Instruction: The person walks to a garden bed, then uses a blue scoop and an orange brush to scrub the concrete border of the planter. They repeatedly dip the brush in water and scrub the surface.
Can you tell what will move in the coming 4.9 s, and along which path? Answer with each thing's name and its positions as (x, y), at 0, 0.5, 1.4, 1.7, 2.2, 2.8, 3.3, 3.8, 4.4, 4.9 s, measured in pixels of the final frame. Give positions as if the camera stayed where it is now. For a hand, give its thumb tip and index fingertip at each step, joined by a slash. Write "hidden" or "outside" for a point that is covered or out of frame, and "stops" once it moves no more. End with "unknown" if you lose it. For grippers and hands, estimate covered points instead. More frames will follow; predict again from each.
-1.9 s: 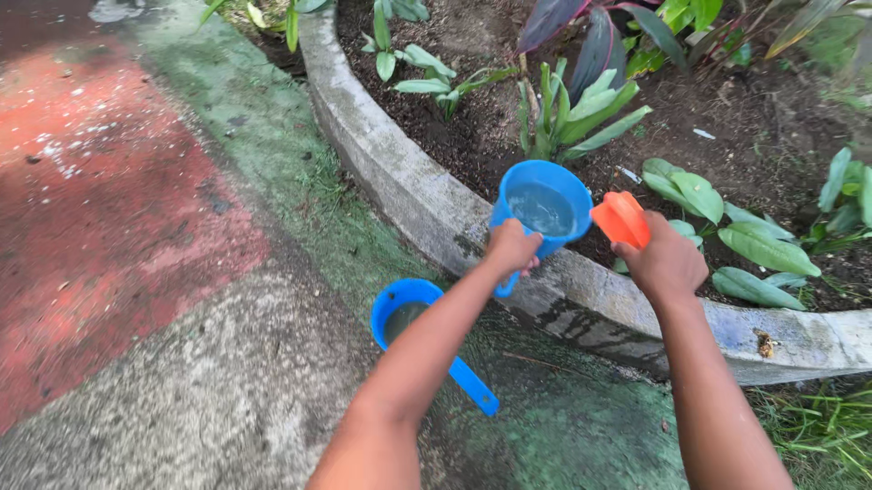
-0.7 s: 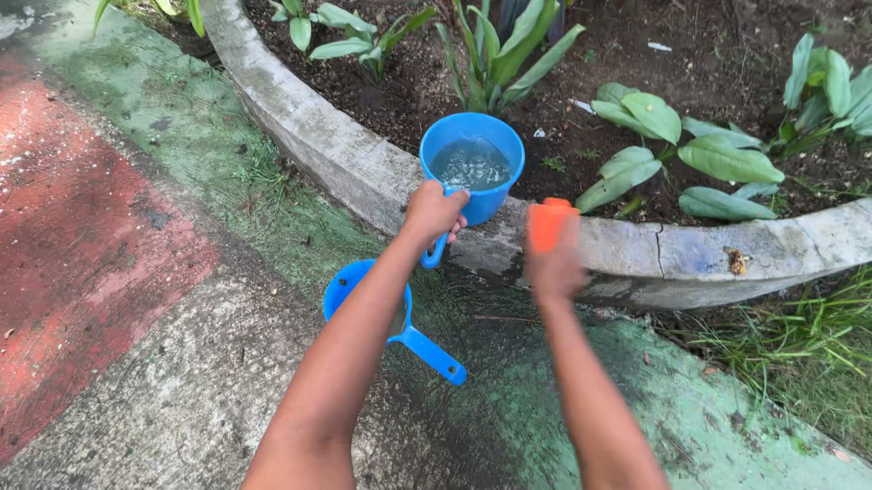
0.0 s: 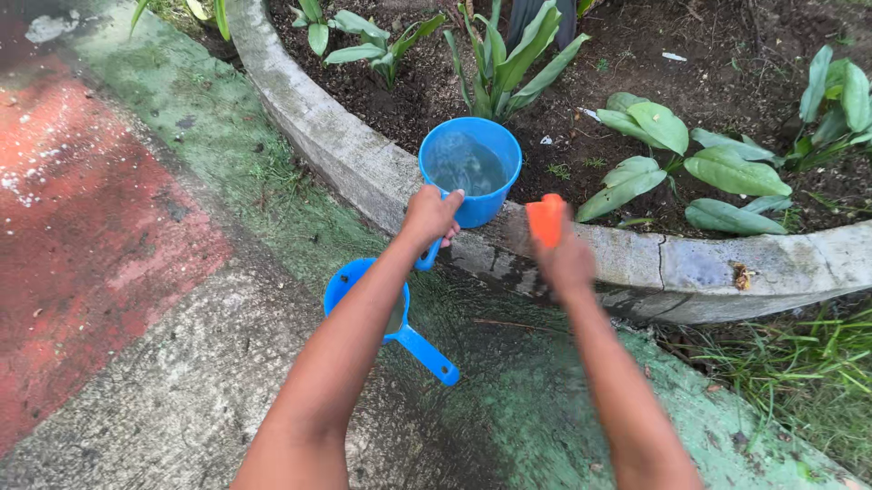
blue plastic scoop: (469, 171) (468, 171) (471, 171) (467, 171) (465, 168) (467, 174) (469, 170) (459, 169) (445, 163) (470, 178)
orange scrub brush: (546, 222) (527, 250) (636, 241) (597, 227) (563, 232) (580, 229) (523, 233) (533, 230) (576, 198) (568, 204)
left hand: (463, 193)/(455, 212) (464, 191)/(454, 217) (467, 192)/(457, 214) (463, 192)/(454, 216) (464, 189)/(453, 217) (469, 196)/(460, 222) (468, 194)/(461, 212) (468, 200)/(464, 217) (454, 195)/(452, 208) (477, 211)/(474, 221)
right hand: (544, 234)/(574, 212) (519, 268)/(553, 239) (607, 249)/(655, 231) (580, 237)/(614, 210) (547, 249)/(582, 217) (565, 244)/(601, 213) (519, 251)/(546, 215) (529, 256)/(558, 217) (566, 226)/(587, 192) (551, 233)/(576, 185)

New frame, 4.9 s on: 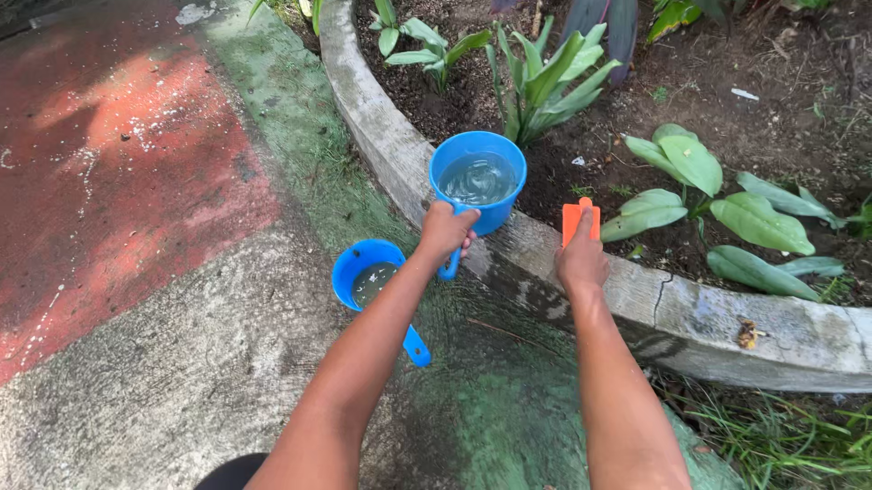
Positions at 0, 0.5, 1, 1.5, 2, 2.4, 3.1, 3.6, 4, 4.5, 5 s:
blue plastic scoop: (477, 182) (496, 199) (496, 182) (438, 158) (434, 152) (430, 153) (432, 155) (455, 175) (509, 204) (539, 214) (544, 224)
orange scrub brush: (580, 226) (526, 185) (495, 203) (569, 237) (617, 262) (597, 290) (600, 270) (667, 302) (528, 200) (602, 198) (651, 338)
left hand: (478, 213)/(475, 222) (487, 236)/(474, 241) (478, 233)/(467, 241) (437, 182)/(435, 195) (429, 181)/(426, 194) (429, 184)/(424, 200) (428, 188)/(423, 201) (446, 208)/(441, 214) (486, 239)/(472, 242) (521, 249)/(514, 257) (521, 249)/(509, 260)
right hand: (558, 251)/(592, 209) (538, 204)/(544, 182) (514, 200)/(513, 200) (545, 227)/(583, 217) (573, 258)/(622, 249) (554, 276)/(595, 278) (580, 260)/(620, 259) (638, 297)/(691, 290) (541, 219)/(554, 203) (578, 223)/(608, 229) (628, 312)/(688, 346)

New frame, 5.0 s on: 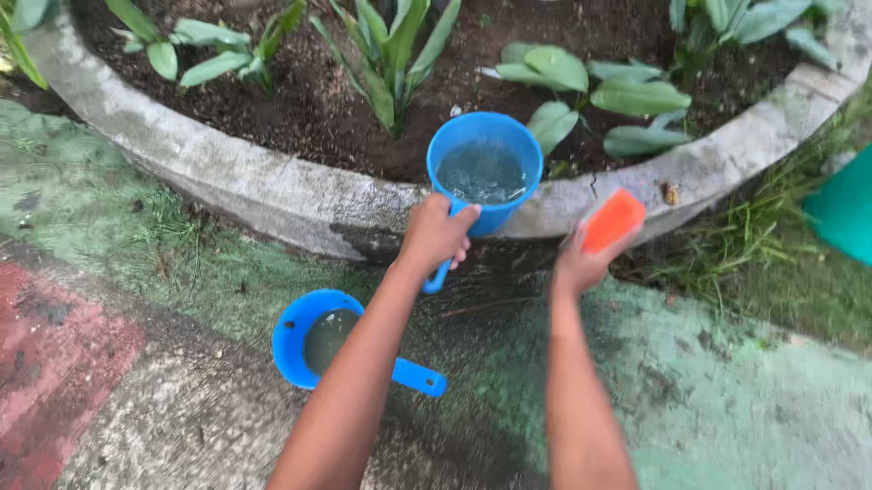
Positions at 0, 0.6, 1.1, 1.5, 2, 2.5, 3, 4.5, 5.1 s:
blue plastic scoop: (484, 173) (487, 166) (496, 157) (501, 154) (509, 144) (508, 154) stops
orange scrub brush: (612, 225) (630, 206) (568, 266) (593, 252) (594, 248) (594, 252) (638, 203) (623, 234) (582, 255)
left hand: (476, 210)/(467, 227) (479, 198)/(460, 219) (481, 189)/(455, 204) (485, 185)/(459, 202) (493, 168)/(466, 187) (498, 177)/(467, 192) (505, 189)/(465, 192) stops
right hand: (582, 213)/(643, 213) (623, 198)/(670, 217) (579, 249)/(602, 266) (602, 236)/(631, 254) (594, 232)/(621, 249) (596, 232)/(624, 244) (620, 201)/(678, 207) (626, 221)/(651, 237) (578, 244)/(620, 262)

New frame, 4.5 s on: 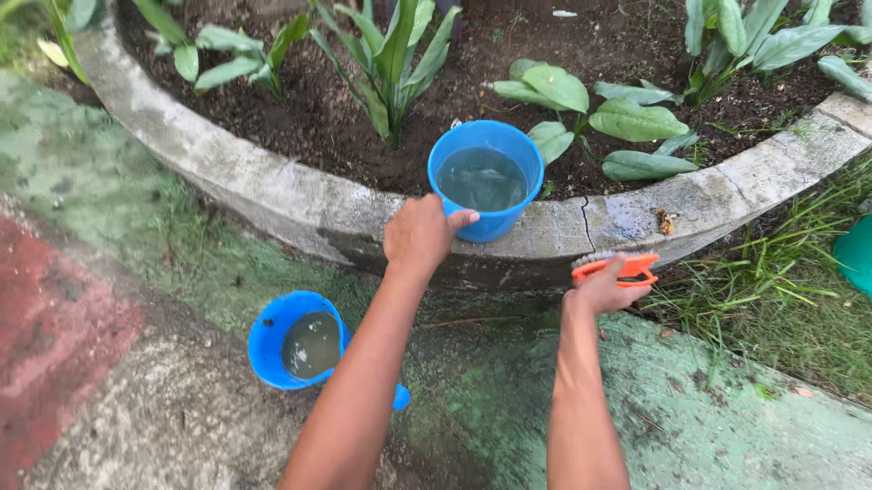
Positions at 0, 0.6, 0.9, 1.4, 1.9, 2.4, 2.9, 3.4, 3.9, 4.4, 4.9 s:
blue plastic scoop: (484, 180) (485, 178) (484, 179) (499, 189) (480, 183) stops
orange scrub brush: (616, 269) (573, 286) (591, 275) (495, 198) (569, 158) (652, 233) (613, 261) (588, 288) (596, 292) (614, 280) (567, 284)
left hand: (478, 219)/(437, 222) (479, 217)/(440, 216) (479, 218)/(442, 219) (497, 243)/(461, 230) (476, 226)/(444, 226) (477, 222)/(444, 222) (475, 223)/(445, 220) (477, 225)/(442, 225) stops
right hand: (619, 257)/(646, 275) (569, 274)/(612, 298) (590, 260)/(621, 272) (519, 193)/(511, 181) (559, 188)/(594, 170) (612, 240)/(657, 233) (599, 252)/(623, 264) (601, 270)/(600, 279) (606, 272)/(616, 282) (621, 265)/(620, 277) (571, 268)/(576, 279)

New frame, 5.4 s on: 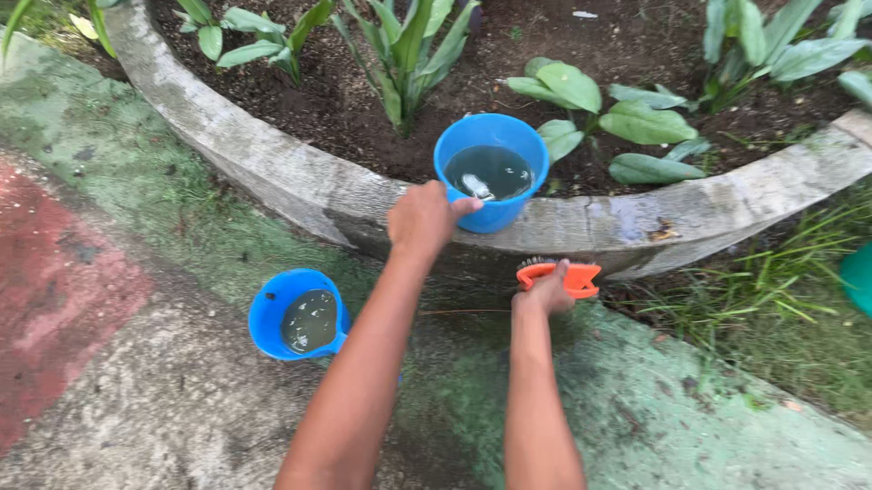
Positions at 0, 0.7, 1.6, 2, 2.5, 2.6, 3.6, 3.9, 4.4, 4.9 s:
blue plastic scoop: (489, 171) (474, 179) (478, 178) (453, 181) (457, 180) (455, 181) (461, 179) (460, 179) (459, 178) (477, 189)
orange scrub brush: (560, 279) (524, 155) (504, 202) (558, 196) (613, 286) (596, 273) (550, 285) (555, 278) (538, 281) (478, 192)
left hand: (481, 207)/(442, 207) (459, 222)/(433, 221) (450, 227)/(444, 215) (424, 211)/(414, 197) (421, 214)/(407, 206) (421, 214)/(408, 205) (425, 213)/(412, 204) (427, 214)/(415, 205) (426, 212)/(413, 203) (436, 221)/(430, 198)
right hand: (570, 261)/(575, 271) (525, 182)/(548, 160) (521, 207)/(524, 211) (540, 220)/(590, 199) (598, 270)/(636, 272) (574, 262)/(622, 278) (536, 276)/(578, 298) (538, 269)/(581, 300) (527, 266)/(573, 294) (501, 199)/(501, 174)

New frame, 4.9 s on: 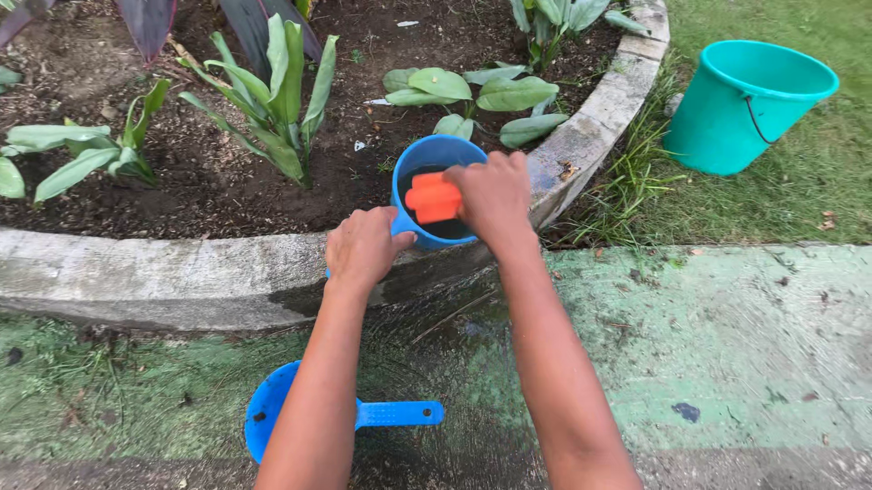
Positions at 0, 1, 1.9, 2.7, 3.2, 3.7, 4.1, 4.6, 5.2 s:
orange scrub brush: (435, 197) (426, 189) (523, 242) (510, 256) (484, 267) (499, 257) (512, 260) (509, 249) (439, 196)
left hand: (413, 240)/(395, 222) (413, 229)/(390, 220) (419, 220)/(393, 218) (422, 223)/(395, 222) (420, 221)/(393, 220) (422, 223)/(396, 221) (420, 227)/(394, 225) (421, 222)/(397, 220) (430, 246)/(408, 234)
right hand: (458, 195)/(448, 173) (459, 186)/(456, 174) (509, 241)/(548, 247) (495, 249)/(537, 257) (480, 255)/(512, 263) (489, 245)/(524, 252) (501, 249)/(534, 252) (494, 250)/(542, 243) (456, 196)/(445, 186)

